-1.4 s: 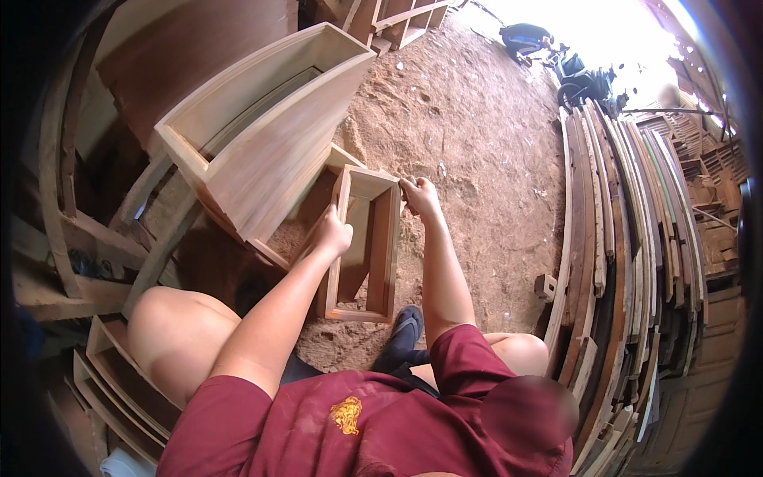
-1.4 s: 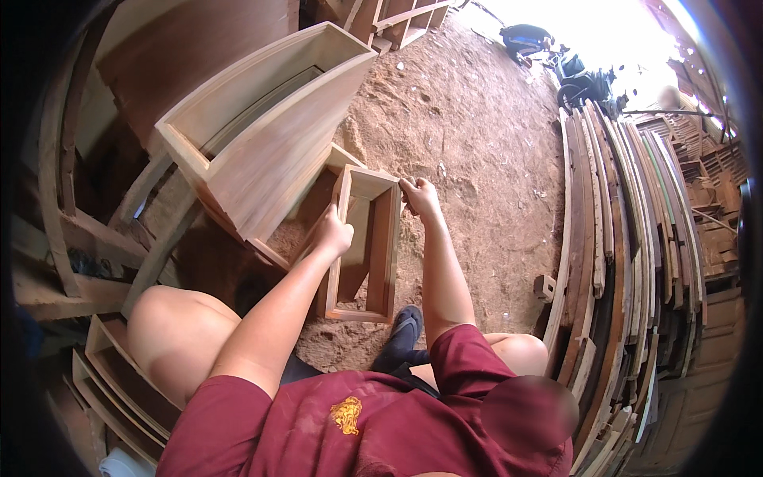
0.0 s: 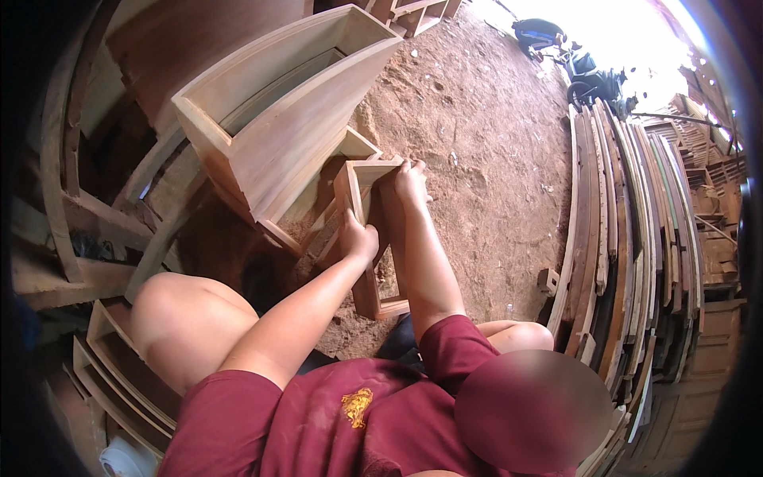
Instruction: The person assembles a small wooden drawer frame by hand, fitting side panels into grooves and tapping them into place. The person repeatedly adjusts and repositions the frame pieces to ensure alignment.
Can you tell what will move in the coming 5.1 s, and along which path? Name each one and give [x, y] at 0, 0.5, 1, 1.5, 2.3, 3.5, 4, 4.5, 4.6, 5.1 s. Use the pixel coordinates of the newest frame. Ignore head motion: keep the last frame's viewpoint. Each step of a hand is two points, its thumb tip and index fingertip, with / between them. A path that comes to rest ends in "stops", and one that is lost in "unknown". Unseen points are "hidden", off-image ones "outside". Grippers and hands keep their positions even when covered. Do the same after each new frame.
small wooden drawer frame: [377, 238] [375, 240] [378, 239] [378, 240] [375, 240] [377, 222] stops
small piece of sandpaper: hidden hidden hidden hidden hidden [415, 251] [410, 258] [410, 236] [415, 220] [413, 256]
left hand: [366, 227]/[348, 210] [362, 226]/[343, 207] [364, 226]/[347, 206] [366, 227]/[348, 204] [361, 227]/[341, 206] [361, 204]/[347, 167] [361, 192]/[350, 157] [363, 195]/[352, 160] stops
right hand: [403, 163]/[416, 164] [401, 162]/[409, 162] [401, 167]/[407, 165] [404, 164]/[406, 163] [399, 169]/[405, 166] [420, 232]/[425, 223] [417, 239]/[415, 242] [411, 217]/[415, 226] [417, 203]/[421, 212] [425, 234]/[422, 239]

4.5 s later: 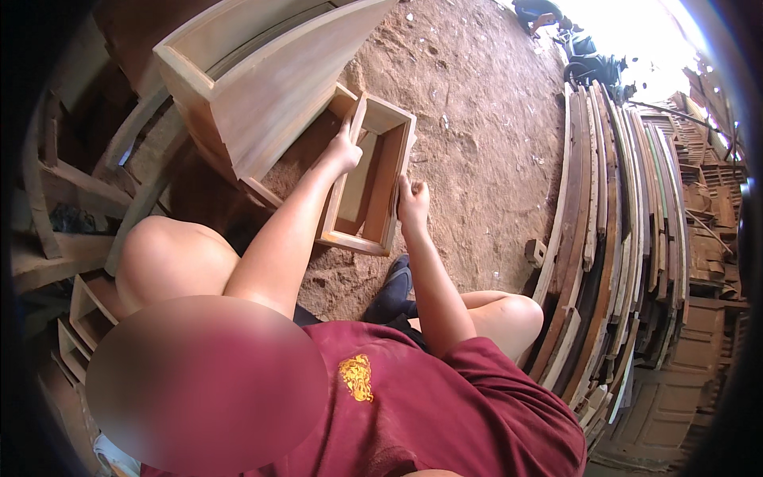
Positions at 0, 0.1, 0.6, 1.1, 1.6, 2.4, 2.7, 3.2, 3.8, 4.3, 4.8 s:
small piece of sandpaper: [401, 196] [407, 180] [403, 217] [397, 195] [388, 220] [391, 210] [398, 208] [401, 188] [403, 180] [397, 191] [392, 211]
right hand: [403, 176]/[406, 186] [409, 162]/[413, 172] [417, 195]/[413, 200] [402, 174]/[404, 173] [399, 193]/[393, 188] [402, 187]/[388, 187] [403, 187]/[393, 186] [409, 168]/[397, 167] [410, 161]/[397, 165] [403, 170]/[389, 179] [401, 188]/[390, 194]

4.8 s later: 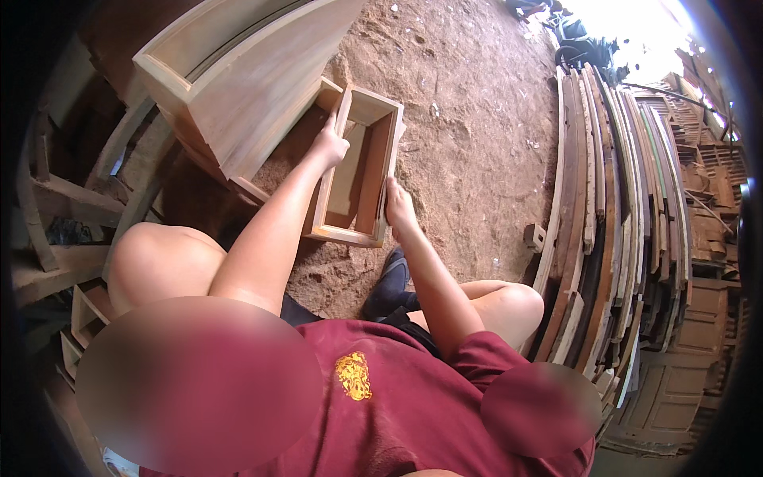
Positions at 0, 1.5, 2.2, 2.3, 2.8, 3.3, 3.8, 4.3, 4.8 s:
small piece of sandpaper: [385, 200] [401, 135] [390, 219] [393, 218] [393, 216] [397, 221] [394, 186] [394, 223] [400, 188]
left hand: [344, 146]/[334, 107] [343, 145]/[335, 108] [344, 145]/[333, 109] [345, 146]/[333, 110] [347, 151]/[328, 111] [378, 150]/[364, 106] stops
right hand: [393, 176]/[382, 183] [403, 113]/[396, 126] [393, 199]/[388, 204] [397, 197]/[395, 207] [393, 207]/[396, 213] [399, 212]/[409, 213] [397, 172]/[404, 174] [398, 212]/[407, 214] [399, 180]/[405, 183]

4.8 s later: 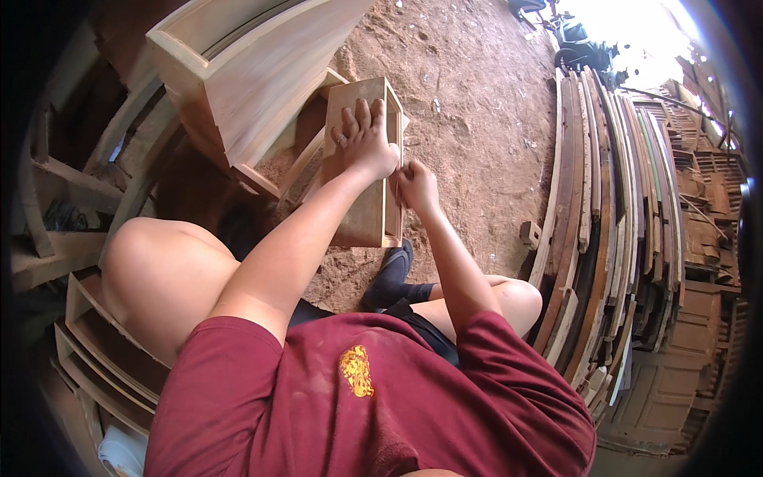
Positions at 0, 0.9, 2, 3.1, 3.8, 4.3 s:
small piece of sandpaper: [399, 180] [396, 123] [394, 190] [381, 174] [380, 136] [374, 242]
left hand: [385, 145]/[372, 100] [377, 143]/[364, 99] [363, 143]/[347, 96] [338, 145]/[323, 114] [334, 143]/[319, 117] [342, 146]/[327, 115]
right hand: [398, 172]/[404, 175] [392, 114]/[404, 116] [388, 178]/[403, 180] [388, 158]/[390, 165] [384, 122]/[381, 126] [375, 223]/[372, 229]

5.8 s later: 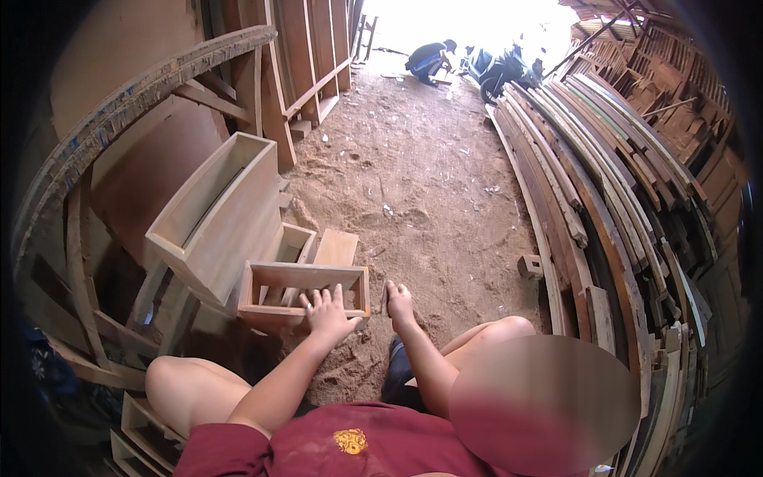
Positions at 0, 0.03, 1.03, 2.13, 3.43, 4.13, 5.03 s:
small piece of sandpaper: [386, 298] [386, 298] [373, 279] [376, 273] [371, 274] [371, 267] [369, 278]
left hand: [349, 318]/[329, 284] [351, 320]/[335, 285] [345, 320]/[345, 315] stops
right hand: [385, 281]/[386, 286] [388, 280]/[389, 285] [370, 260]/[375, 268] [370, 254]/[371, 247] [369, 259]/[373, 253] [370, 251]/[374, 252] [369, 263]/[370, 255]

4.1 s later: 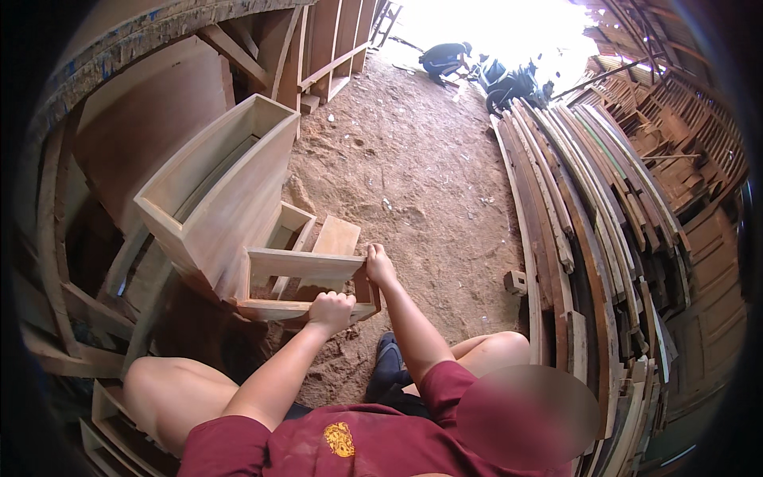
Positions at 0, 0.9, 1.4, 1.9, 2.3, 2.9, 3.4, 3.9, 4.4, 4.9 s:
small piece of sandpaper: [367, 262] [366, 274] [366, 270] [360, 260] [365, 273] [360, 275] [364, 278] [365, 280] [360, 265] [367, 259]
right hand: [370, 246]/[372, 247] [369, 259]/[369, 250] [369, 255]/[371, 244] [363, 243]/[366, 238] [367, 257]/[371, 251] [362, 259]/[368, 253] [366, 263]/[371, 260] [367, 262]/[371, 259] [363, 251]/[366, 249] [371, 243]/[373, 243]

